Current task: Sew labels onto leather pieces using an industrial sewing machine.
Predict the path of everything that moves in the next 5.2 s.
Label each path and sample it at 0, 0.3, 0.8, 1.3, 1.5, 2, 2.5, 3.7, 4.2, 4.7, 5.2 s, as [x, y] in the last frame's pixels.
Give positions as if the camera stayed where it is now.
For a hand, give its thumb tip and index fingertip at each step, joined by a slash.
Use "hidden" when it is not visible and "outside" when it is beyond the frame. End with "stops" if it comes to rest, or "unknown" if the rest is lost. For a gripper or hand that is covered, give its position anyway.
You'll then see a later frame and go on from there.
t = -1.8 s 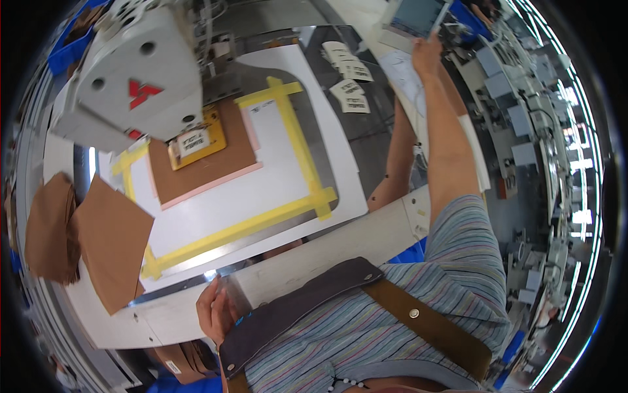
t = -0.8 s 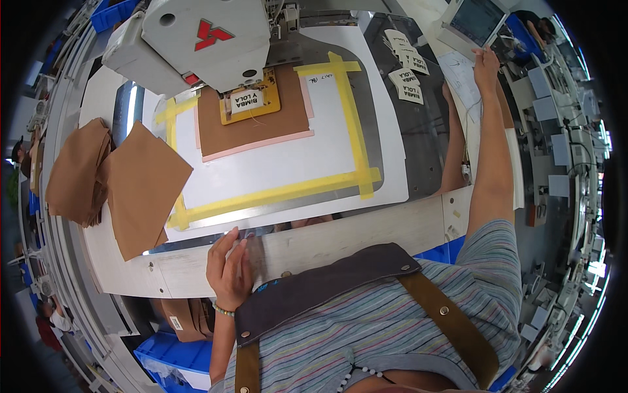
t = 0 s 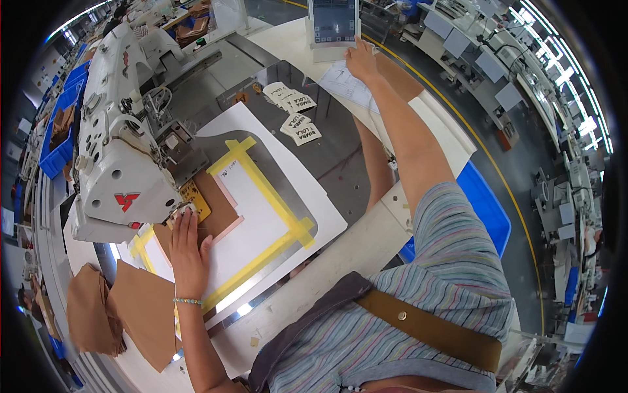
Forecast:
black thread snips: hidden [342, 105] hidden hidden hidden hidden hidden [290, 171] [243, 209] [262, 194] [253, 186]
left hand: [206, 237]/[193, 214] [202, 231]/[191, 212] [202, 230]/[194, 209] [203, 231]/[197, 208] [199, 231]/[193, 209] [199, 230]/[195, 211] [198, 229]/[194, 209] [178, 243]/[160, 227] [211, 280]/[200, 261] [234, 280]/[234, 265] [223, 275]/[236, 261]
right hand: [345, 54]/[348, 52] [341, 55]/[336, 54] [322, 118]/[310, 113] [321, 119]/[307, 110] [321, 120]/[307, 109] [321, 119]/[308, 111] [323, 109]/[315, 105] [280, 179]/[271, 171] [249, 203]/[245, 203] [266, 196]/[248, 187] [256, 188]/[244, 184]

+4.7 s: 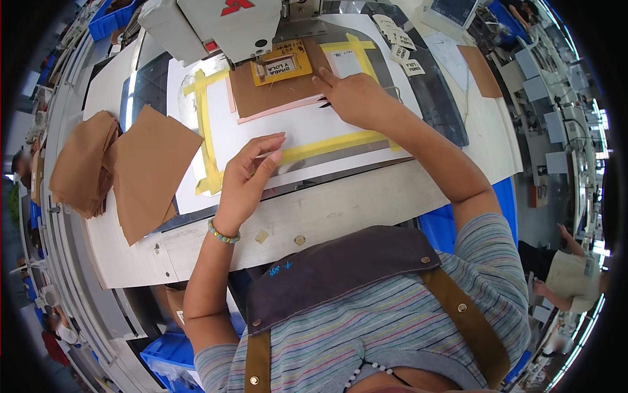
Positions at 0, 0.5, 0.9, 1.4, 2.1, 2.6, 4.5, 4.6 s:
brown leather piece: [279, 88] [279, 85] [279, 124] [203, 159] [137, 306] [187, 325] hidden hidden
brown leather piece: [153, 169] [153, 169] [153, 169] [153, 169] [153, 169] [153, 169] [207, 114] [206, 115]
black thread snips: [325, 102] [319, 93] [299, 196] [258, 104] [334, 85] [352, 106] [267, 133] [265, 133]
left hand: [278, 155]/[284, 141] [272, 141]/[289, 137] [244, 133]/[262, 132] [177, 180]/[184, 166] [147, 326]/[140, 321] [188, 334]/[187, 327] [215, 169]/[217, 150] [211, 175]/[212, 156]
right hand: [339, 98]/[324, 83] [332, 87]/[322, 79] [301, 185]/[294, 177] [259, 110]/[256, 95] [332, 85]/[328, 83] [349, 116]/[343, 108] [278, 120]/[270, 118] [277, 121]/[268, 118]

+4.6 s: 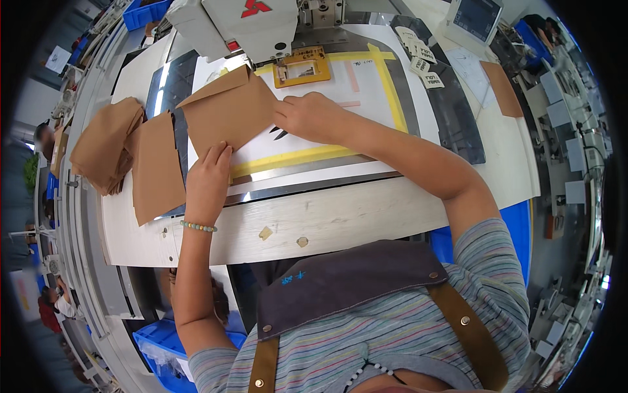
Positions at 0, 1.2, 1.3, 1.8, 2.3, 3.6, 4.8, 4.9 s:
brown leather piece: [228, 110] [243, 107] [237, 107] [236, 98] [236, 90] [307, 86] [298, 87] [297, 87]
black thread snips: [280, 132] [282, 133] [278, 134] [280, 130] [301, 125] [348, 109] [366, 129] [365, 129]
left hand: [224, 166]/[226, 148] [232, 88]/[227, 66] [215, 81]/[202, 62] [258, 147]/[249, 118] [272, 126]/[271, 99] [266, 115]/[271, 104] [259, 135]/[258, 112] [261, 136]/[259, 115]
right hand: [293, 120]/[284, 117] [284, 128]/[267, 115] [282, 129]/[267, 116] [291, 124]/[284, 105] [308, 114]/[303, 102] [360, 106]/[350, 97] [365, 128]/[350, 100] [364, 128]/[349, 100]

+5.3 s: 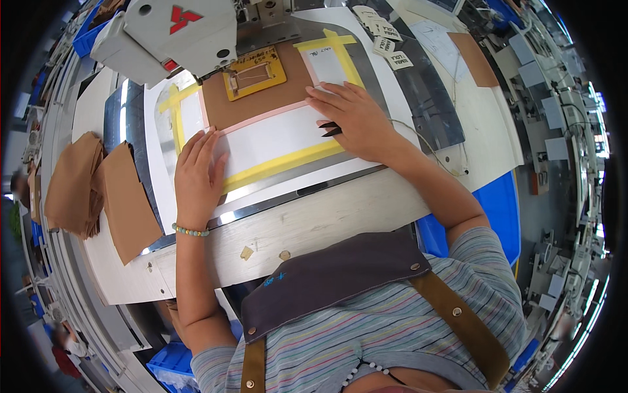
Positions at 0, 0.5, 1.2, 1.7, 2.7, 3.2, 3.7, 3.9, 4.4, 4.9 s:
white BIMBA Y LOLA label: [398, 61] [398, 61] [398, 61] [400, 58] [281, 115] [251, 76] [250, 79] stops
black thread snips: [331, 129] [336, 125] [334, 125] [413, 54] [314, 80] [272, 48] [276, 76] [264, 87] stops
left hand: [220, 156]/[217, 133] [222, 156]/[218, 134] [219, 156]/[217, 133] [327, 356]/[365, 350] [258, 152]/[256, 132] [249, 117]/[244, 91] [243, 102]/[244, 87] [240, 99]/[242, 86] [204, 115]/[209, 104] [210, 115]/[213, 105]
right hand: [334, 125]/[313, 100] [328, 121]/[320, 91] [331, 122]/[320, 95] [400, 58]/[401, 54] [292, 99]/[291, 98] [261, 65]/[264, 60] [282, 72]/[265, 72] [271, 79]/[248, 83] [278, 81]/[249, 83] [277, 81]/[250, 84]

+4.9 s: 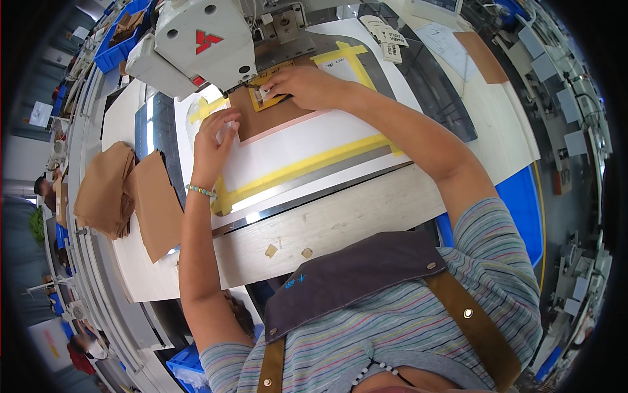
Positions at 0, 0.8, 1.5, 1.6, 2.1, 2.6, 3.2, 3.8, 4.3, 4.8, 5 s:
brown leather piece: [270, 113] [270, 113] [270, 113] [270, 113] [270, 113] [270, 113] [270, 113] [271, 116] [268, 120] [252, 119] [251, 128]
white BIMBA Y LOLA label: [266, 93] [253, 94] [253, 94] [253, 94] [253, 94] [253, 94] [253, 94] [271, 94] [264, 112] [269, 114] [259, 143]
black thread snips: [285, 98] [294, 89] [318, 73] [324, 67] [321, 69] [328, 64] [321, 69] [285, 97] [312, 87] [296, 121] [289, 152]
left hand: [235, 126]/[237, 117] [245, 121]/[243, 104] [257, 120]/[254, 97] [256, 121]/[254, 99] [257, 121]/[253, 101] [253, 110]/[251, 94] [226, 120]/[215, 106] [240, 106]/[230, 107] [244, 135]/[244, 132] [240, 131]/[247, 131] [223, 150]/[228, 145]
right hand: [294, 92]/[270, 96] [302, 82]/[288, 80] [316, 78]/[301, 71] [321, 70]/[308, 63] [319, 71]/[310, 66] [326, 66]/[315, 59] [319, 70]/[309, 66] [287, 97]/[282, 95] [303, 96]/[306, 87] [304, 120]/[287, 112] [294, 153]/[282, 148]

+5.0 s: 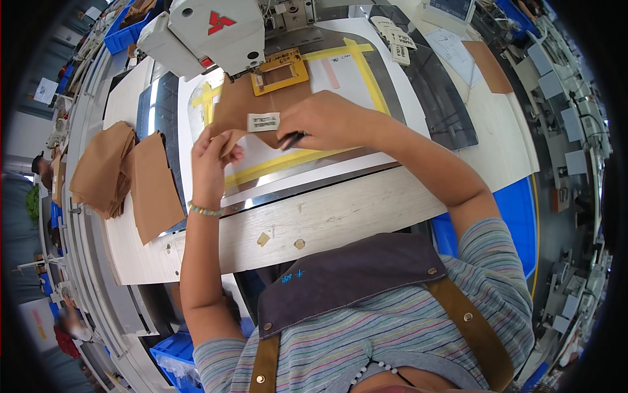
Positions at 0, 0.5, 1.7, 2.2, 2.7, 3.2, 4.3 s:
brown leather piece: [257, 106] [212, 155] [144, 305] [187, 312] stops
brown leather piece: [156, 189] [156, 189] [156, 189] [156, 189] [155, 186] [153, 169] [214, 137]
white BIMBA Y LOLA label: [263, 122] [203, 150] [154, 307] [172, 316] [193, 325] stops
black thread snips: [291, 140] [256, 103] [284, 101] [284, 110] [282, 116] [281, 118] [273, 174]
left hand: [225, 133]/[230, 128] [182, 186]/[183, 173] [162, 331]/[152, 329] [181, 311]/[168, 316] [176, 223]/[176, 212] [146, 196]/[148, 191] [207, 195]/[204, 190]
right hand: [296, 141]/[285, 135] [258, 111]/[259, 102] [277, 112]/[274, 100] [275, 122]/[273, 108] [273, 127]/[271, 114] [274, 129]/[271, 116] [274, 161]/[262, 159]

